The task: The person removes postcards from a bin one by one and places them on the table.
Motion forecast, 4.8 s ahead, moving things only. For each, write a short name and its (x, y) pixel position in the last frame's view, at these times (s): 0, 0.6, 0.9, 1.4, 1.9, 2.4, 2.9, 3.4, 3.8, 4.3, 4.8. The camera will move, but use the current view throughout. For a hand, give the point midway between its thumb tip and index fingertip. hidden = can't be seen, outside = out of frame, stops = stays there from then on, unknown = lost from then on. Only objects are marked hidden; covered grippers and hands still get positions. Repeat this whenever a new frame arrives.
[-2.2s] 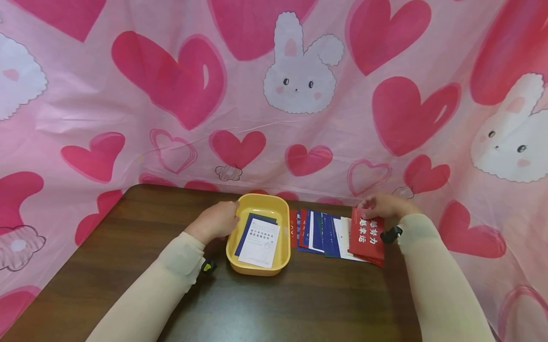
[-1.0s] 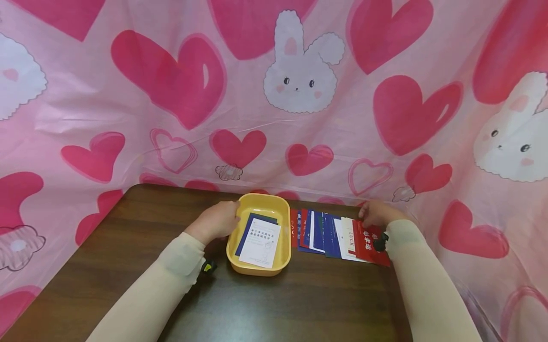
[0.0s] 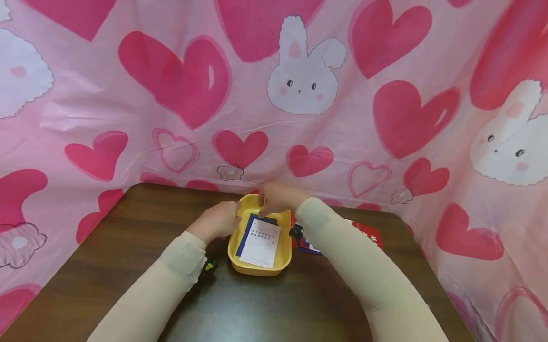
white postcard with dark text: (260, 243) (260, 243) (260, 242) (259, 238) (263, 227) (303, 207) (348, 216) (377, 232) (377, 239) stops
right hand: (260, 215) (256, 229) (255, 230) (254, 226) (258, 209) (301, 190) (345, 200) (369, 217) (369, 227) (367, 231) (348, 208)

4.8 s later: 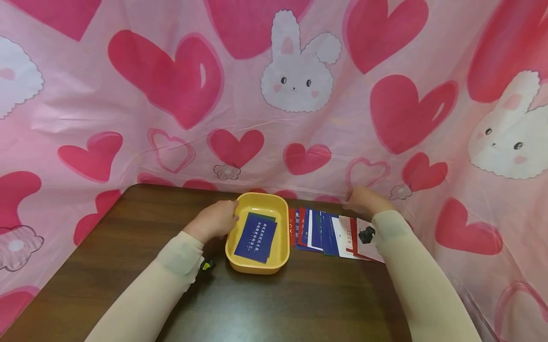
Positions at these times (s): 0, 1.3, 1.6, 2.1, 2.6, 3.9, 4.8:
blue postcard with white text: (256, 238) (256, 239) (256, 240) (256, 240) (263, 225) (372, 229) (379, 241)
right hand: (346, 207) (251, 223) (250, 224) (253, 224) (255, 208) (363, 210) (368, 228)

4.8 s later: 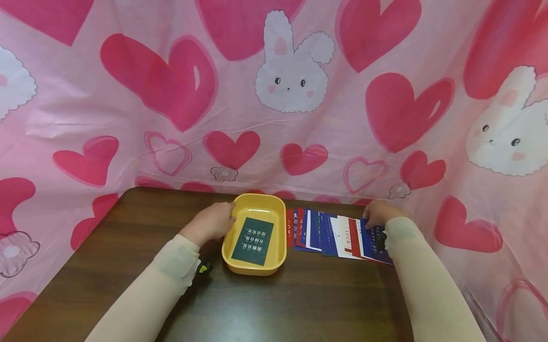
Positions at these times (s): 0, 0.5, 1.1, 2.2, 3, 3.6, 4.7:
dark green postcard with white text: (253, 241) (253, 241) (253, 241) (250, 242) (251, 237) (276, 207) (380, 232)
right hand: (367, 227) (364, 222) (305, 197) (251, 227) (252, 225) (274, 187) (374, 217)

